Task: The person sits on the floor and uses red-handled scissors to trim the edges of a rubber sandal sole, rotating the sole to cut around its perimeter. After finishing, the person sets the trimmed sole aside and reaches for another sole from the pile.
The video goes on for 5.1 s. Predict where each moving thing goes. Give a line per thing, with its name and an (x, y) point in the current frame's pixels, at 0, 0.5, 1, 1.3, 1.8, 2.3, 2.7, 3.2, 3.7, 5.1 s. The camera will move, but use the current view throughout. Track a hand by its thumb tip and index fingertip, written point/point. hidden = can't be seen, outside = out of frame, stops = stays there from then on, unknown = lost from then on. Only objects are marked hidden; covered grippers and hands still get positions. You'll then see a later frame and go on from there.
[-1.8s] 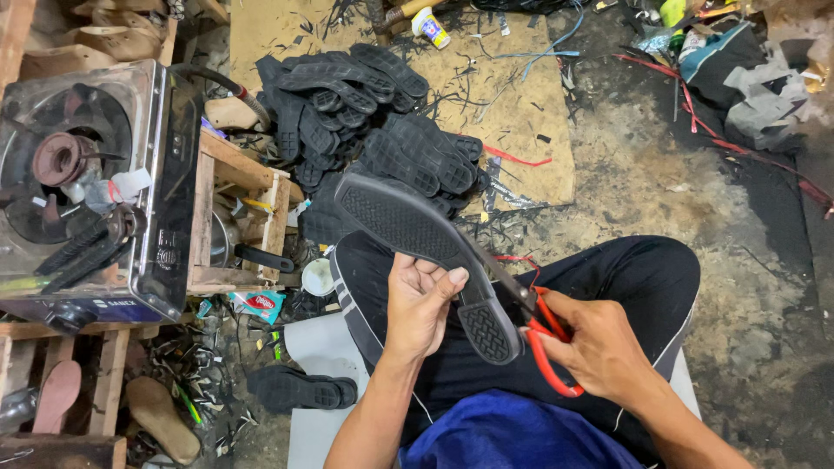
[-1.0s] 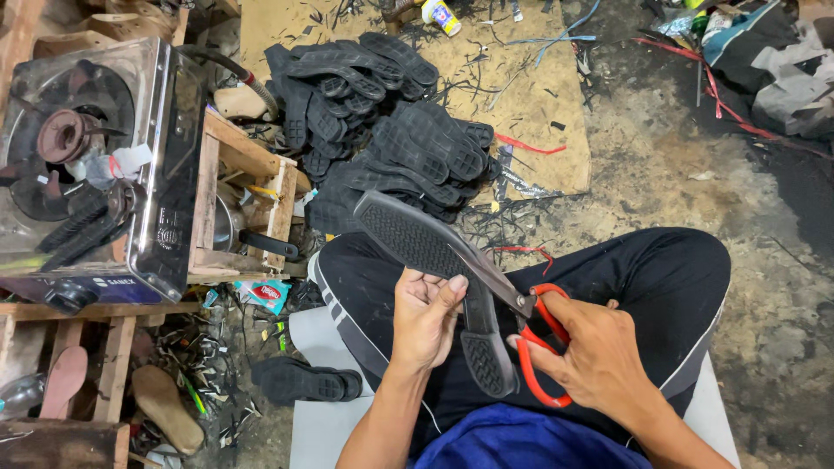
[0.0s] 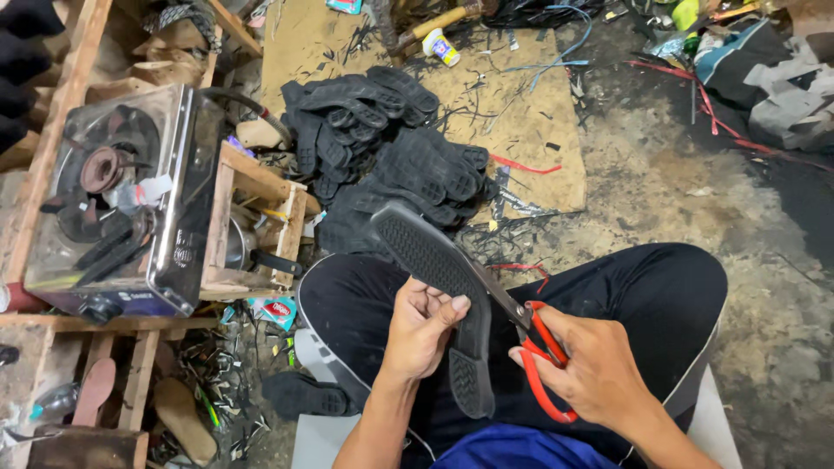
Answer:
red-handled scissors: (525, 326) (587, 226) (454, 289) (441, 284) (445, 287) (452, 285) (467, 289) (464, 284) (467, 284) (496, 298)
black rubber sole: (450, 289) (506, 191) (386, 244) (382, 252) (399, 256) (405, 263) (408, 267) (411, 269) stops
left hand: (463, 301)/(457, 272) (516, 202)/(516, 177) (364, 211)/(362, 187) (360, 228)/(357, 204) (380, 238)/(377, 217) (387, 242)/(388, 225) (396, 246)/(400, 230) (402, 250)/(405, 235) (411, 265)/(416, 250) (410, 271)/(417, 250)
right hand: (515, 355)/(541, 335) (579, 251)/(589, 227) (428, 315)/(444, 307) (421, 321)/(453, 281) (425, 320)/(460, 280) (431, 320)/(463, 279) (446, 320)/(478, 283) (443, 323)/(477, 281) (450, 327)/(487, 274) (496, 341)/(518, 291)

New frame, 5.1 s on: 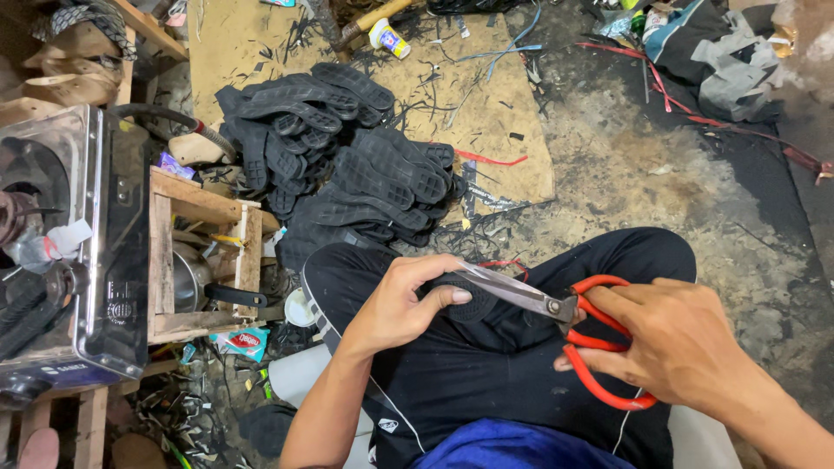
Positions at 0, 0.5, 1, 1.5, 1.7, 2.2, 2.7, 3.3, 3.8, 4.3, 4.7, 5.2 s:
red-handled scissors: (563, 313) (598, 279) (509, 303) (500, 302) (504, 309) (513, 319) (497, 316) (500, 322) (501, 326) (512, 334) stops
black rubber sole: (469, 297) (381, 190) (395, 238) (382, 244) (376, 240) (378, 241) (384, 244) (384, 243) (382, 240) (388, 246) (406, 281) (399, 273)
left hand: (462, 296)/(467, 270) (313, 193)/(297, 190) (420, 258)/(409, 237) (434, 273)/(387, 222) (430, 273)/(381, 218) (408, 263)/(382, 222) (427, 279)/(391, 228) (419, 281)/(391, 232) (422, 285)/(399, 240) (399, 267)/(393, 234) (415, 285)/(396, 252) (403, 274)/(401, 251)
right hand: (573, 364)/(587, 302) (586, 309)/(601, 286) (497, 353)/(520, 290) (482, 352)/(513, 283) (485, 359)/(513, 292) (495, 367)/(519, 304) (479, 367)/(505, 302) (482, 370)/(507, 313) (486, 377)/(514, 325) (507, 369)/(515, 337) (503, 362)/(507, 332) (510, 359)/(505, 336)

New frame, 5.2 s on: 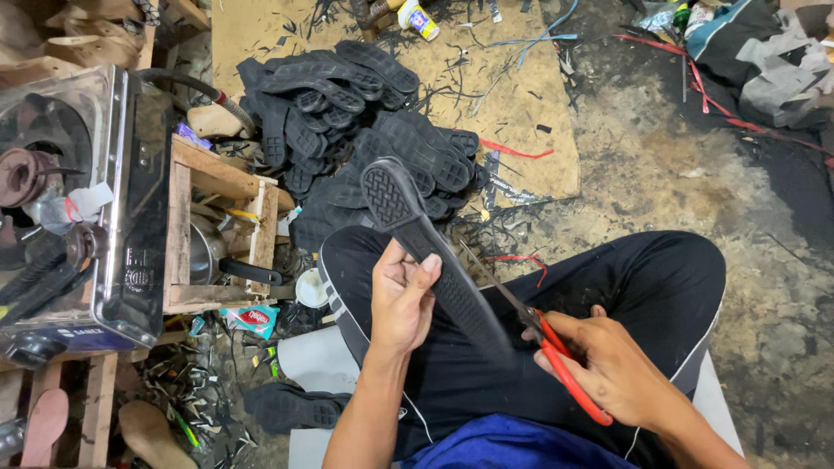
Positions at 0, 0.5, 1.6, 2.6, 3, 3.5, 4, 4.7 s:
red-handled scissors: (538, 328) (530, 329) (528, 319) (531, 318) (521, 295) (553, 312) (572, 315) (622, 289)
black rubber sole: (430, 257) (451, 283) (467, 310) (470, 310) (485, 294) (474, 274) (490, 281) (443, 160)
left hand: (435, 259)/(433, 235) (451, 274)/(445, 248) (451, 277)/(445, 247) (441, 270)/(440, 246) (471, 286)/(470, 260) (461, 273)/(465, 239) (478, 284)/(490, 240) (391, 185)/(358, 166)
right hand: (540, 355)/(535, 331) (525, 354)/(535, 330) (529, 352)/(535, 304) (521, 347)/(548, 317) (498, 350)/(540, 285) (543, 365)/(579, 303) (567, 373)/(603, 313) (594, 325)/(599, 296)

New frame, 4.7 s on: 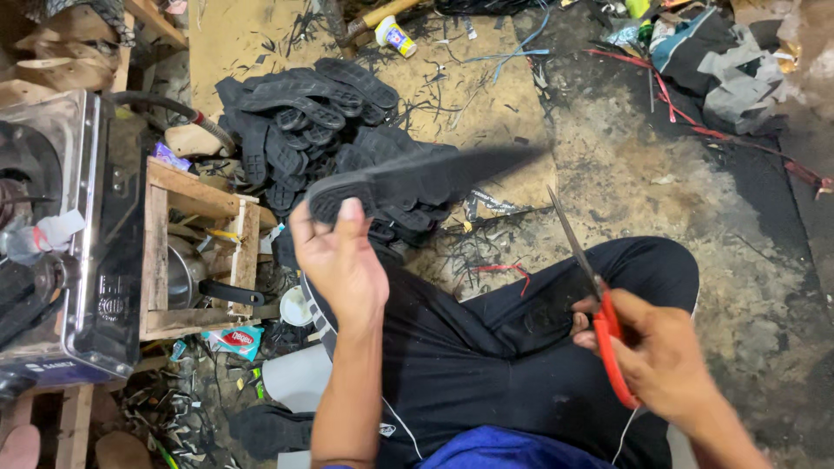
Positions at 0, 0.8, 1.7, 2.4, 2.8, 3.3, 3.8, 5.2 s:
red-handled scissors: (599, 300) (494, 305) (512, 322) (509, 321) (522, 322) (530, 317) (524, 325) (550, 317)
black rubber sole: (420, 179) (383, 257) (361, 228) (365, 232) (388, 245) (393, 275) (396, 276) (287, 438)
black rubber sole: (407, 149) (407, 149) (407, 149) (407, 149) (407, 149) (407, 149) (407, 149) (404, 171)
left hand: (368, 205)/(335, 188) (427, 287)/(385, 238) (424, 282)/(391, 220) (429, 291)/(402, 226) (376, 250)/(402, 232) (432, 293)/(406, 234) (419, 300)/(389, 235) (432, 200)/(437, 160)
right hand: (575, 336)/(578, 307) (474, 363)/(513, 293) (499, 373)/(525, 313) (497, 370)/(525, 308) (508, 358)/(522, 331) (514, 351)/(524, 328) (510, 358)/(521, 328) (540, 340)/(540, 330)

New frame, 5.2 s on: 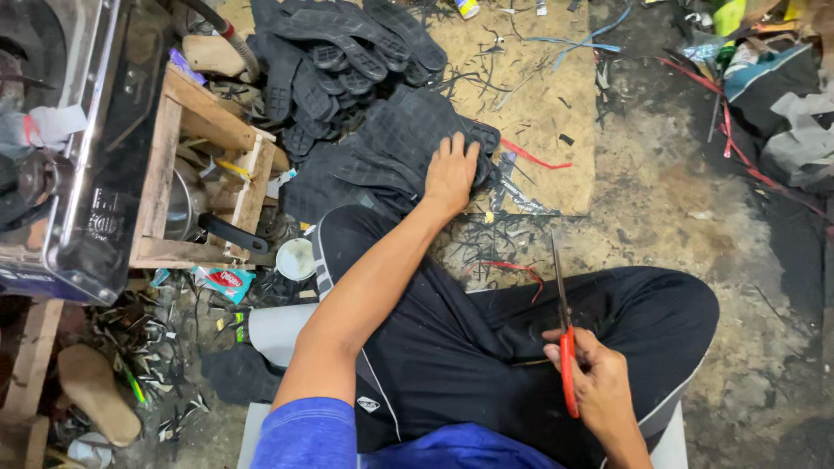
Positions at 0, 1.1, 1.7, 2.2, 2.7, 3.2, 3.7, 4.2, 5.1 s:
red-handled scissors: (566, 328) (532, 348) (531, 344) (545, 358) (536, 346) (572, 360) (577, 355) (573, 352) (579, 333)
black rubber sole: (440, 134) (484, 357) (493, 372) (491, 371) (506, 358) (500, 332) (510, 325) (499, 299) (448, 215)
left hand: (466, 173)/(483, 129) (444, 279)/(437, 247) (456, 289)/(453, 254) (453, 298)/(450, 262) (481, 322)/(480, 283) (484, 301)/(489, 266) (494, 306)/(507, 276) (468, 284)/(496, 256) (485, 272)/(475, 219)
right hand: (550, 350)/(551, 339) (531, 385)/(547, 337) (532, 385)/(549, 340) (534, 400)/(553, 354) (505, 408)/(555, 341) (542, 414)/(593, 359) (554, 406)/(605, 352) (552, 397)/(601, 354) (551, 368)/(573, 337)

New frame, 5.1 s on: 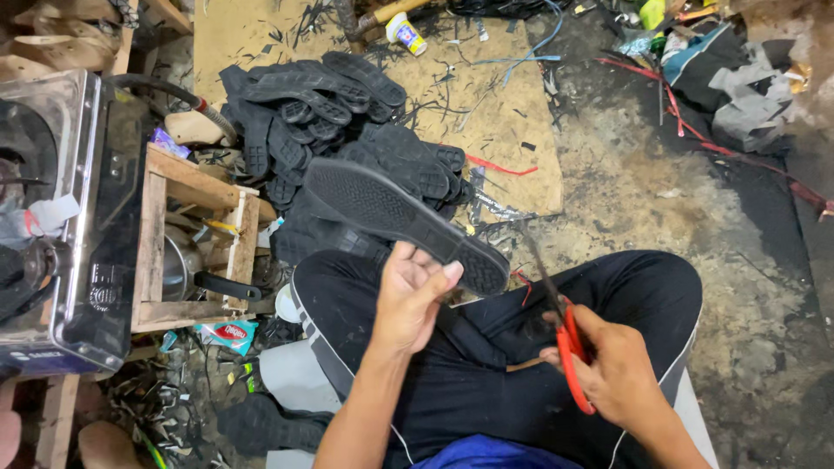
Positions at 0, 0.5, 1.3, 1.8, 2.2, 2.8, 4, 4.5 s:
red-handled scissors: (560, 315) (515, 302) (520, 325) (510, 322) (521, 329) (508, 326) (513, 331) (492, 309)
black rubber sole: (404, 221) (385, 246) (369, 219) (393, 240) (405, 245) (417, 275) (421, 282) (426, 286)
left hand: (455, 270)/(440, 225) (438, 275)/(401, 231) (422, 274)/(400, 220) (444, 294)/(425, 233) (421, 276)/(418, 239) (443, 293)/(431, 261) (420, 287)/(416, 255) (438, 299)/(430, 260)
right hand: (540, 354)/(557, 321) (492, 353)/(529, 290) (501, 368)/(527, 316) (507, 353)/(512, 309) (516, 353)/(521, 348) (509, 357)/(514, 323) (506, 358)/(517, 319) (473, 368)/(513, 305)

